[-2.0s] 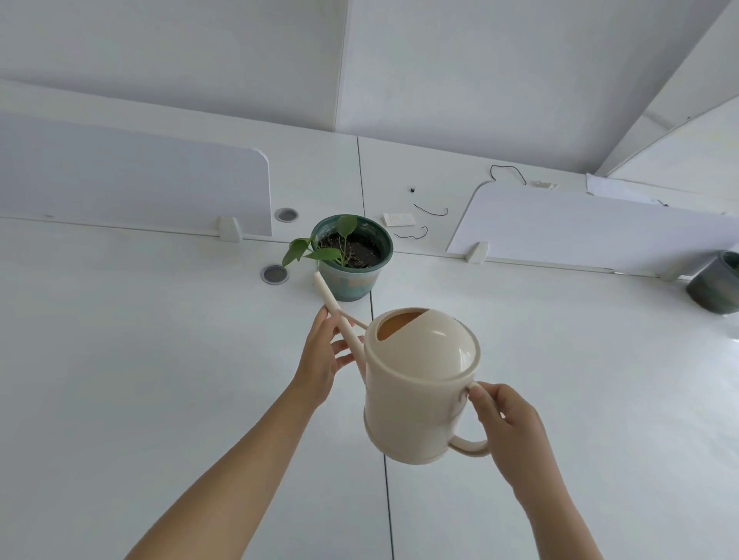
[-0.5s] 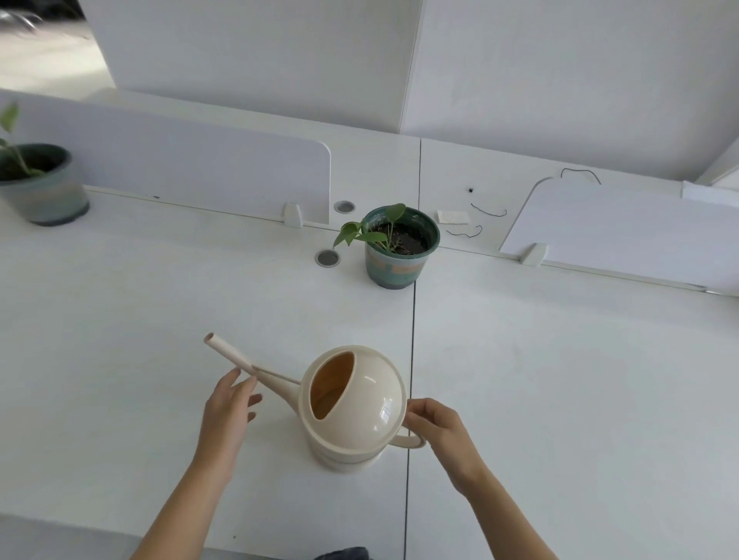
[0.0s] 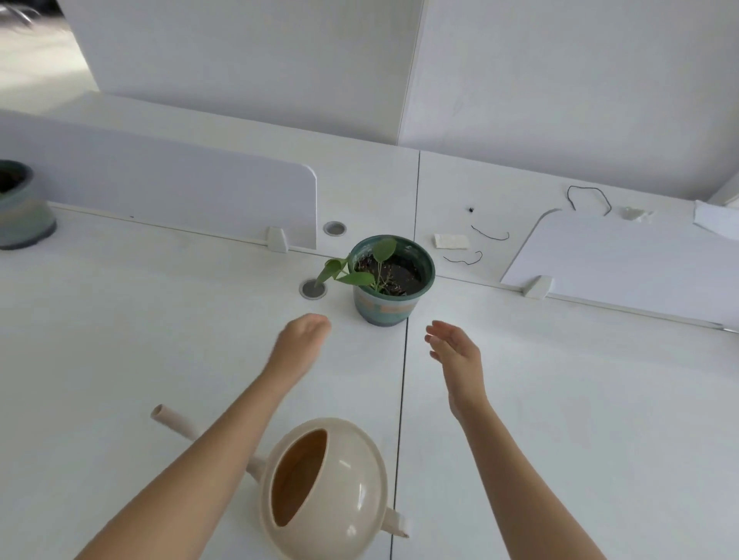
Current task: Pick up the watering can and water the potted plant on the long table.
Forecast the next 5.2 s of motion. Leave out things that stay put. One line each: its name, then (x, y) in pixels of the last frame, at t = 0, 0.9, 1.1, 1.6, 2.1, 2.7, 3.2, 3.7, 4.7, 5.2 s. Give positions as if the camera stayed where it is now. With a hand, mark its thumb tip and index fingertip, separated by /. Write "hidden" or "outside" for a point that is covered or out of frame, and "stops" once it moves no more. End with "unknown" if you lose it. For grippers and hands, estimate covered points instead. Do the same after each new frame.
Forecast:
cream watering can: (323, 494) (323, 494) (323, 494) (323, 494) (323, 494) (323, 494) (335, 478) outside outside hidden
left hand: (330, 320)/(334, 324) (376, 309)/(372, 275) (376, 296)/(373, 270) (367, 322)/(373, 289) (290, 350)/(300, 335) (158, 452)/(173, 429) (203, 430)/(206, 407) (163, 515)/(170, 486) unknown
right hand: (431, 340)/(428, 321) (424, 277)/(419, 263) (429, 285)/(435, 273) (423, 281)/(432, 271) (438, 384)/(426, 374) (395, 493)/(384, 501) (387, 495)/(380, 524) outside unknown

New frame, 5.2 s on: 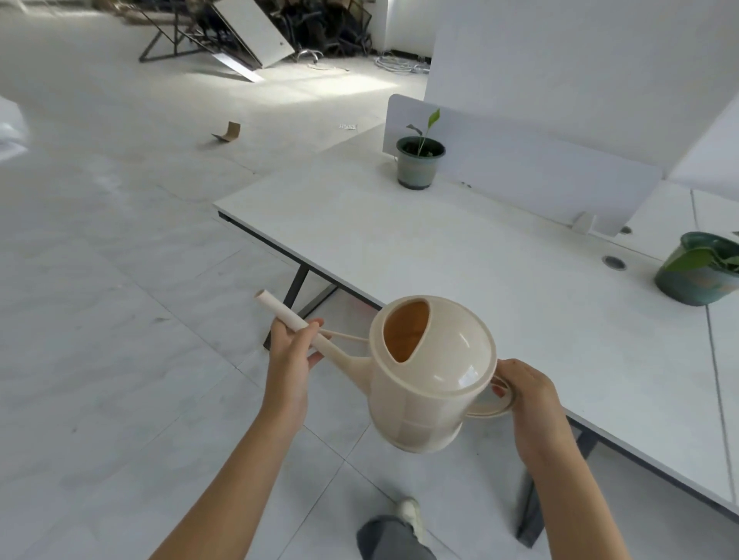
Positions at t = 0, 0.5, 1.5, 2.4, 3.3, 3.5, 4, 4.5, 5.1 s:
cream watering can: (428, 369) (406, 233) (414, 192) (424, 167) (441, 175) (434, 183) (397, 208) (372, 212) (356, 215)
left hand: (314, 319)/(306, 303) (320, 201)/(321, 185) (380, 157)/(385, 149) (405, 141)/(407, 138) (423, 146)/(422, 143) (415, 152)/(417, 148) (368, 166)/(374, 161) (333, 167)/(336, 160) (315, 173)/(317, 166)
right hand: (487, 358)/(494, 391) (444, 220)/(437, 221) (416, 170)/(410, 167) (425, 126)/(423, 130) (436, 132)/(436, 136) (432, 140)/(432, 143) (401, 185)/(399, 183) (387, 202)/(385, 202) (373, 205)/(373, 207)

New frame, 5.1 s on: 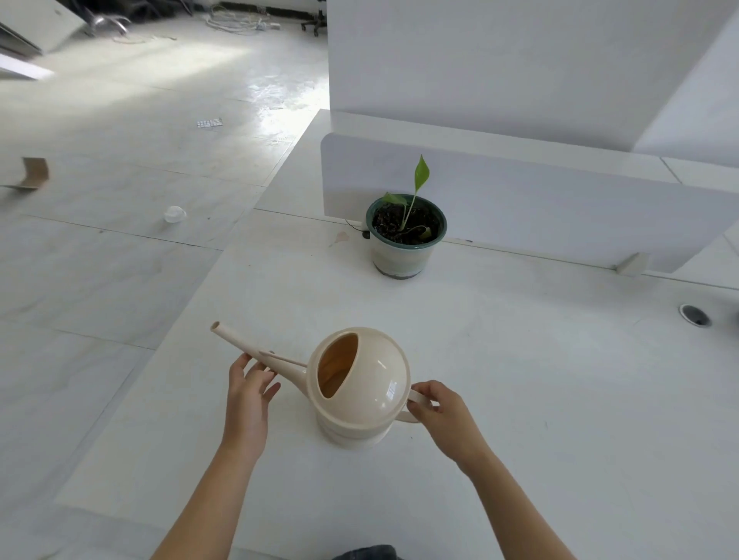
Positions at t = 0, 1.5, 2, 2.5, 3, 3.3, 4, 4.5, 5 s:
cream watering can: (357, 384) (353, 393) (353, 393) (353, 393) (353, 393) (353, 393) (361, 383) (385, 386) outside
left hand: (267, 365)/(263, 344) (377, 214)/(372, 209) (362, 217)/(351, 214) (383, 216)/(366, 210) (310, 228)/(309, 215) (179, 347)/(187, 324) (229, 335)/(240, 324) (242, 319)/(261, 307) (338, 384)/(358, 345)
right hand: (409, 400)/(406, 398) (431, 233)/(437, 221) (449, 218)/(458, 218) (431, 218)/(434, 215) (450, 237)/(457, 230) (431, 342)/(416, 347) (401, 383)/(402, 406) (435, 397)/(428, 419) outside

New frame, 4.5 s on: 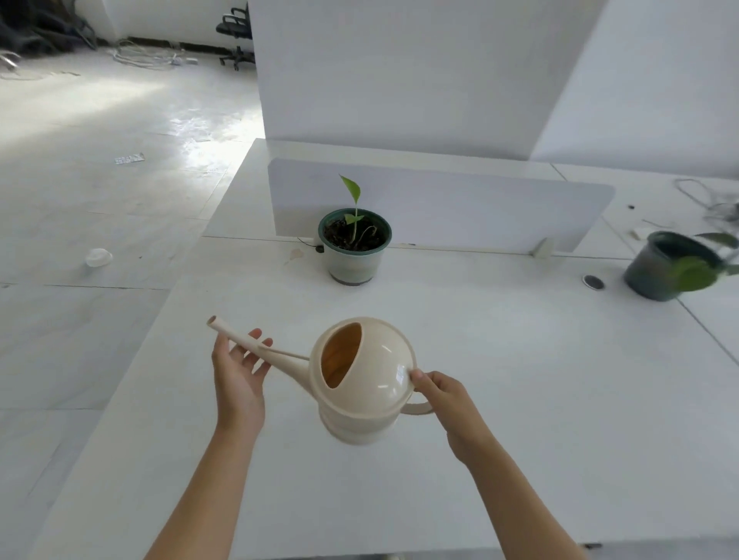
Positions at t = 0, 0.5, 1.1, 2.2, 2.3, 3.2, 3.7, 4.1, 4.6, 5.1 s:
cream watering can: (361, 378) (461, 511) hidden hidden hidden hidden hidden hidden hidden hidden
left hand: (224, 330)/(239, 318) (328, 364)/(340, 330) outside unknown
right hand: (409, 369)/(405, 389) outside unknown

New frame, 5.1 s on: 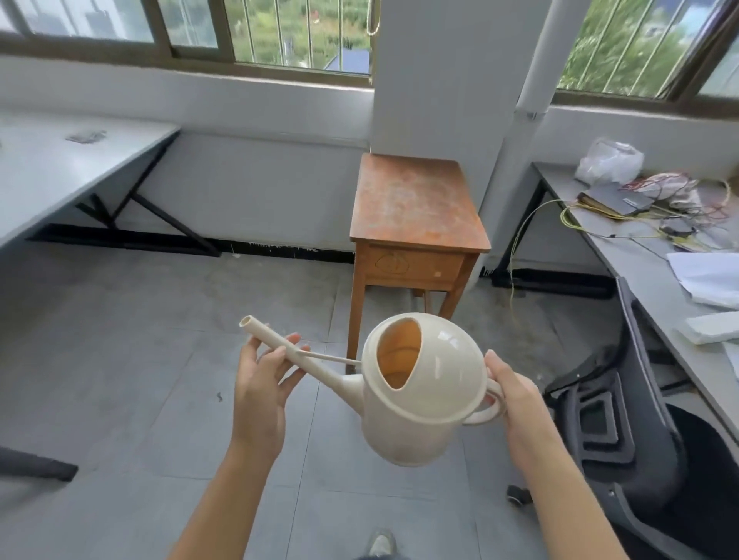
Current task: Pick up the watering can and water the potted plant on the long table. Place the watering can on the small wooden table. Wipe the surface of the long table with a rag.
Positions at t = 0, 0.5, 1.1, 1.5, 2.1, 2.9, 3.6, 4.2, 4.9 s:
cream watering can: (420, 387) (434, 253) (424, 169) (430, 144) (425, 135) (425, 134) hidden hidden hidden
left hand: (286, 343)/(277, 321) (345, 234)/(342, 220) (370, 149)/(365, 144) (383, 132)/(379, 133) (384, 129)/(385, 126) (367, 137)/(368, 137) (233, 288)/(235, 284) (182, 314)/(188, 309) (107, 219)/(112, 213)
right hand: (483, 351)/(458, 376) (469, 237)/(454, 249) (450, 162)/(441, 174) (454, 130)/(445, 143) (440, 125)/(438, 133) (441, 134)/(444, 138) (305, 234)/(299, 230) (239, 255)/(236, 256) (178, 196)/(179, 198)

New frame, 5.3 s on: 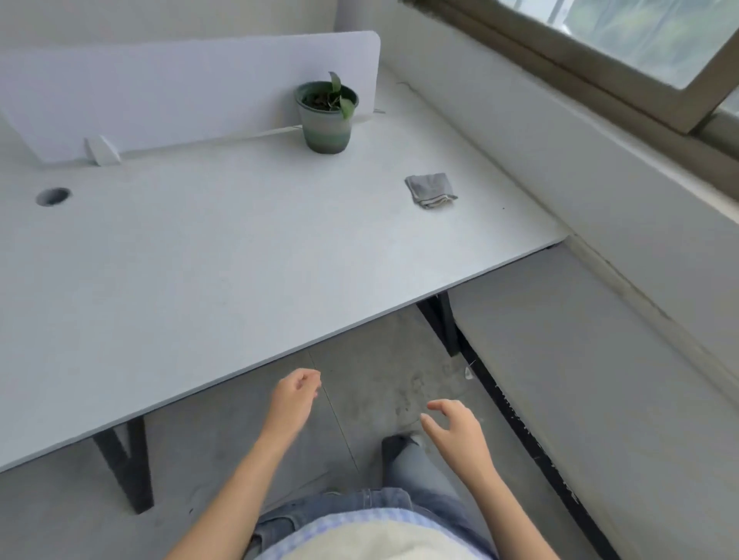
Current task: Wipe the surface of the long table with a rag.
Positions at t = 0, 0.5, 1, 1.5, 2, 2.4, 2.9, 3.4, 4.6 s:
gray rag: (431, 189) (431, 189) (431, 189) (428, 189) (391, 138) (361, 153) (292, 170) (308, 188) (375, 208)
left hand: (318, 373)/(326, 380) (338, 247)/(347, 243) (346, 236)/(346, 237) (315, 227)/(297, 227) (313, 229)/(294, 237) (310, 229)/(286, 226) (311, 228)/(288, 225) (311, 229)/(287, 226) (314, 224)/(295, 232)
right hand: (423, 413)/(425, 404) (431, 236)/(427, 231) (429, 213)/(423, 210) (422, 193)/(423, 180) (391, 119)/(390, 123) (356, 145)/(359, 144) (291, 169)/(288, 165) (309, 188)/(304, 186) (370, 215)/(374, 217)

